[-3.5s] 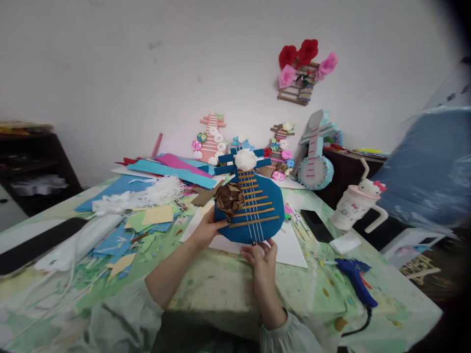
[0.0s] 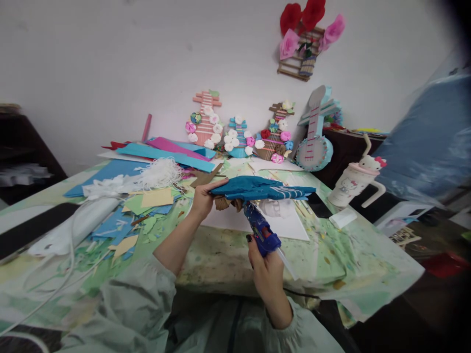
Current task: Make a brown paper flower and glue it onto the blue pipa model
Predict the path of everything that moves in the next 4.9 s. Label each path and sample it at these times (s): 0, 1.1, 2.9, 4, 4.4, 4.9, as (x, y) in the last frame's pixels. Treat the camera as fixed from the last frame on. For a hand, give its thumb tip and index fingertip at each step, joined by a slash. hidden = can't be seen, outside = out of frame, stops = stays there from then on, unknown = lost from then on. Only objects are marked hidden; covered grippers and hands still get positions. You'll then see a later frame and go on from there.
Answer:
blue pipa model with paper flowers: (254, 189) (249, 183) (267, 181) (268, 183) (268, 185) (262, 185)
blue hot glue gun: (262, 229) (257, 230) (345, 250) stops
right hand: (250, 238)/(250, 244) (256, 241)/(255, 235) (258, 194)/(314, 176) (258, 195)/(324, 185) (264, 192)/(323, 185) (251, 204)/(304, 196)

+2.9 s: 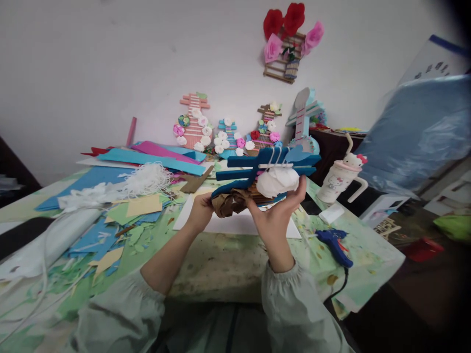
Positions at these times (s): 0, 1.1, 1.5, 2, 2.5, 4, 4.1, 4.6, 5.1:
blue pipa model with paper flowers: (256, 183) (257, 185) (258, 186) (253, 187) (258, 194) (239, 189) (243, 190) (248, 201) (241, 201)
right hand: (248, 196)/(301, 176) (248, 198)/(311, 184) (254, 194)/(310, 184) (242, 207)/(293, 196) (251, 204)/(281, 197) (262, 198)/(278, 187) (268, 196)/(286, 188) (269, 205)/(275, 197) (263, 206)/(270, 191)

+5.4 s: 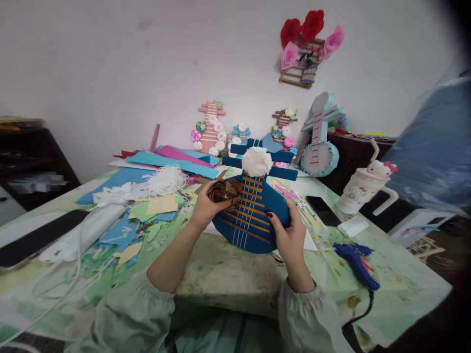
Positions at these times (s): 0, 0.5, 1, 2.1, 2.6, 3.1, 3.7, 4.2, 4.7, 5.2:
blue pipa model with paper flowers: (250, 206) (251, 205) (251, 206) (251, 201) (250, 210) (250, 210) (252, 194) stops
left hand: (234, 200)/(225, 184) (236, 207)/(227, 183) (235, 206)/(226, 184) (234, 202)/(233, 194) (225, 192)/(228, 200) (235, 207)/(231, 203) (233, 200)/(227, 189) (229, 197)/(222, 187) (226, 194)/(217, 182) (214, 192)/(216, 192)
right hand: (272, 212)/(281, 196) (274, 209)/(283, 193) (272, 209)/(281, 193) (350, 270)/(372, 273) (353, 263)/(367, 255) (272, 218)/(277, 214) (273, 214)/(280, 208) stops

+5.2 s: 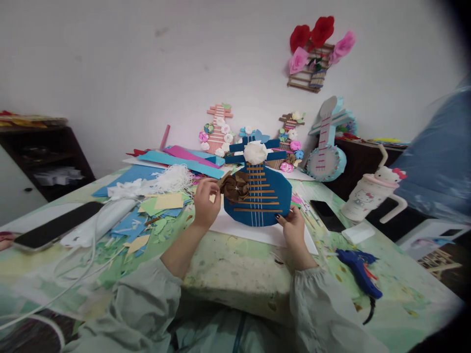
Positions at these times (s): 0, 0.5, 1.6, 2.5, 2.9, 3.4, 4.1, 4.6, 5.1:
blue pipa model with paper flowers: (256, 191) (256, 191) (254, 192) (250, 204) (253, 212) stops
left hand: (218, 190)/(220, 191) (226, 194)/(228, 191) (230, 199)/(224, 194) (229, 197)/(227, 194) (236, 205)/(233, 200) (236, 206)/(233, 199) (237, 206)/(234, 200) (238, 207)/(233, 202) (237, 208)/(233, 207)
right hand: (276, 215)/(284, 209) (276, 215)/(283, 209) (275, 215)/(283, 208) (273, 219)/(275, 214) (256, 203)/(254, 199) (242, 192)/(242, 193) (246, 185)/(243, 185) (235, 193)/(240, 201) (239, 187)/(238, 193)

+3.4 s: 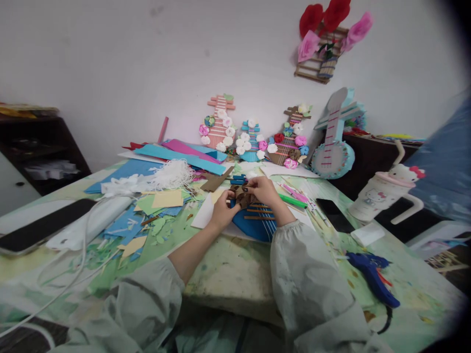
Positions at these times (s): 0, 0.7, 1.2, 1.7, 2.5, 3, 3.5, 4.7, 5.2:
blue pipa model with paper flowers: (256, 213) (257, 214) (258, 215) (256, 214) (260, 211) (263, 211) (271, 205) stops
left hand: (240, 205)/(236, 198) (241, 206)/(238, 199) (242, 206)/(237, 200) (241, 207)/(237, 206) (248, 206)/(236, 199) (236, 211)/(230, 194) (246, 208)/(239, 182) stops
right hand: (247, 190)/(246, 190) (250, 182)/(248, 182) (240, 191)/(245, 199) (243, 185)/(243, 191) (256, 176)/(256, 180) (264, 191)/(260, 187) (267, 190)/(266, 183) (259, 204)/(253, 204) (246, 186)/(239, 189)

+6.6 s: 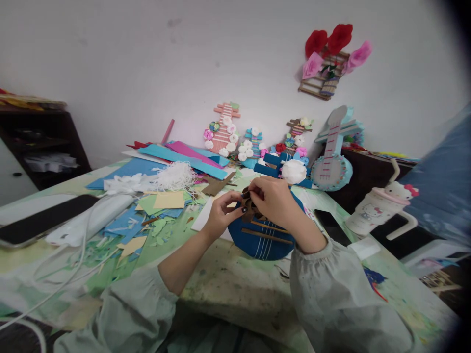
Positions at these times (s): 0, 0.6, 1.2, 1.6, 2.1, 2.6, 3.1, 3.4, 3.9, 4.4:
blue pipa model with paper flowers: (269, 218) (266, 222) (254, 225) (251, 224) (250, 224) (252, 224) (252, 224) (253, 223) (253, 225) (254, 221)
left hand: (246, 210)/(245, 201) (244, 207)/(245, 202) (234, 199)/(234, 202) (232, 196)/(231, 202) (226, 199)/(223, 204) (232, 197)/(230, 203) (232, 199)/(226, 205) (233, 199)/(225, 204) (231, 200)/(226, 205) (233, 202)/(229, 202)
right hand: (255, 191)/(250, 195) (258, 192)/(254, 195) (243, 191)/(239, 191) (242, 189)/(239, 190) (247, 190)/(242, 191) (243, 193)/(238, 194) (243, 191)/(235, 192) (236, 195)/(241, 198) (236, 192)/(237, 195) (247, 187)/(246, 187)

